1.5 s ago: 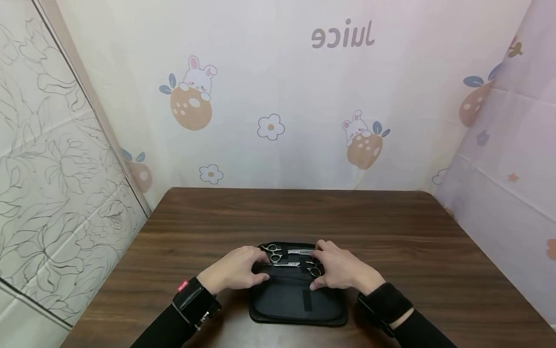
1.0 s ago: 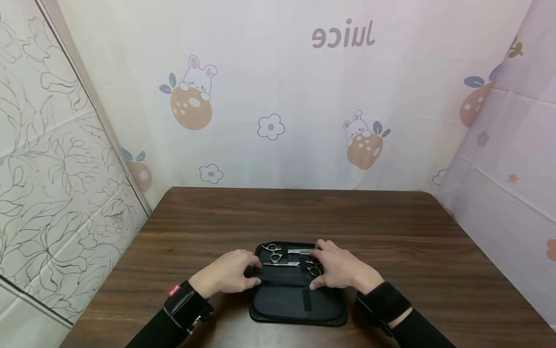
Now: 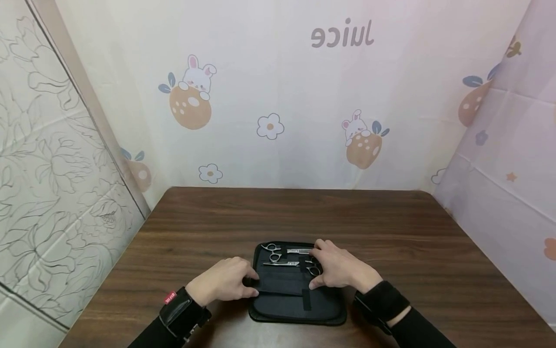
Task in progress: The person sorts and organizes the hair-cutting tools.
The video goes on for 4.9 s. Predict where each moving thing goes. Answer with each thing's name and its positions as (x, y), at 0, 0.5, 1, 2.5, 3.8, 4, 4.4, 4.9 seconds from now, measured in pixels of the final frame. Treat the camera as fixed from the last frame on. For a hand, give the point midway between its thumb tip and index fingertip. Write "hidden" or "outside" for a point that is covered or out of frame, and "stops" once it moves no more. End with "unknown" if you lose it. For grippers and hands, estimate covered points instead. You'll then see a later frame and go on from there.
left hand: (266, 287) (269, 290) (271, 292) (270, 295) (279, 293) (279, 294) (272, 294) (274, 294)

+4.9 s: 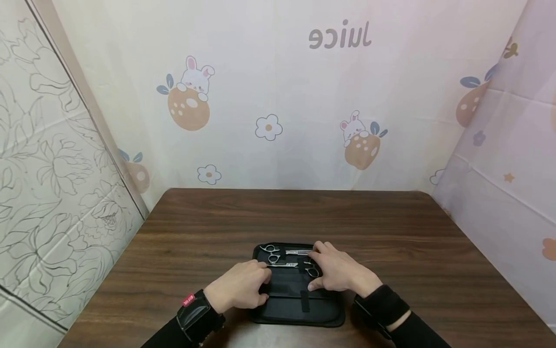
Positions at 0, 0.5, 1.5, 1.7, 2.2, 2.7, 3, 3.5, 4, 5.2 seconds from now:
left hand: (272, 294) (276, 294) (278, 295) (280, 295) (276, 278) (266, 260) (267, 252) (269, 249) (270, 250) (271, 245)
right hand: (316, 273) (316, 273) (317, 273) (317, 273) (319, 262) (326, 250) (331, 251) stops

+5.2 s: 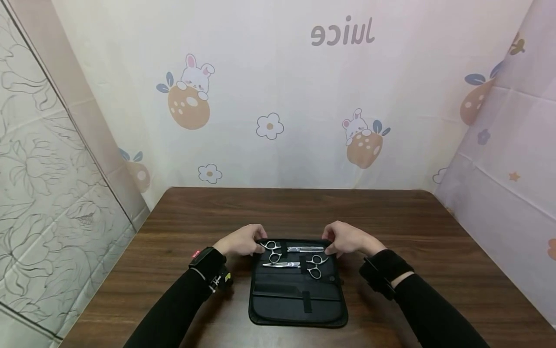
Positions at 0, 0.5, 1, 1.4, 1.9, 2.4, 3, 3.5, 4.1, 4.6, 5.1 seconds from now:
black zippered scissors case: (297, 283) (300, 278) (296, 270) (294, 261) (294, 254) (296, 251) (295, 251) (296, 255) (297, 261) stops
left hand: (273, 246) (274, 242) (271, 235) (270, 228) (271, 223) (273, 223) (271, 228) (282, 238) (287, 244) (292, 259) (293, 264)
right hand: (335, 248) (336, 243) (333, 237) (332, 231) (334, 226) (336, 225) (335, 228) (327, 235) (324, 247) (324, 258) (323, 263)

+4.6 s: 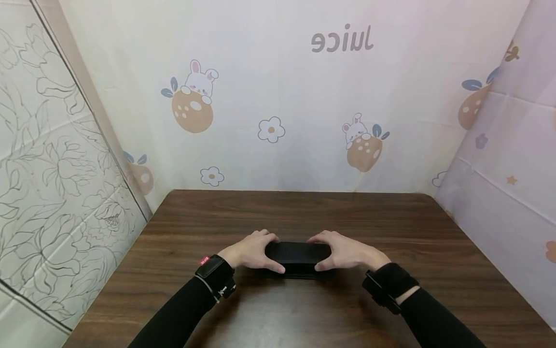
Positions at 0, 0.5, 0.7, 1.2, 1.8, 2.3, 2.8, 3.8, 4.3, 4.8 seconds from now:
right hand: (321, 256) (321, 260) (320, 262) (320, 260) (334, 257) (345, 253) (342, 252) (348, 254) (346, 254) (342, 253)

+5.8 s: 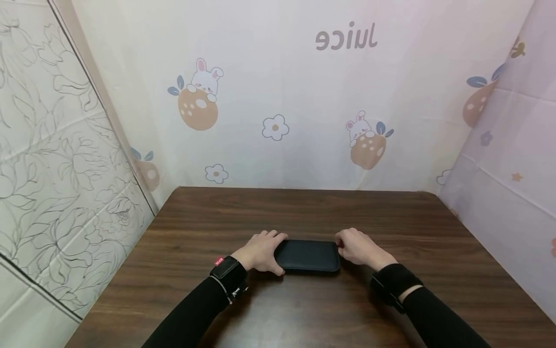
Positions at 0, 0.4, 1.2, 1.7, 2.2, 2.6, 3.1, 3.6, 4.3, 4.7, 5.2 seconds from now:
right hand: (347, 250) (348, 252) (353, 262) (355, 261) (356, 260) (355, 261) (354, 260) (353, 262) (353, 265) (354, 266) (356, 272)

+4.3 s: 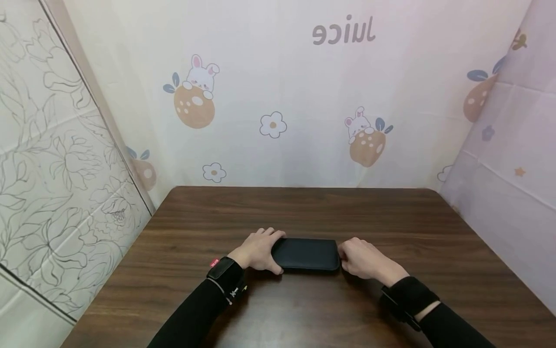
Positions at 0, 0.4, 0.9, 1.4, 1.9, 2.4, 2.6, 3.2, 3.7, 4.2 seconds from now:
right hand: (353, 264) (354, 265) (356, 270) (357, 271) stops

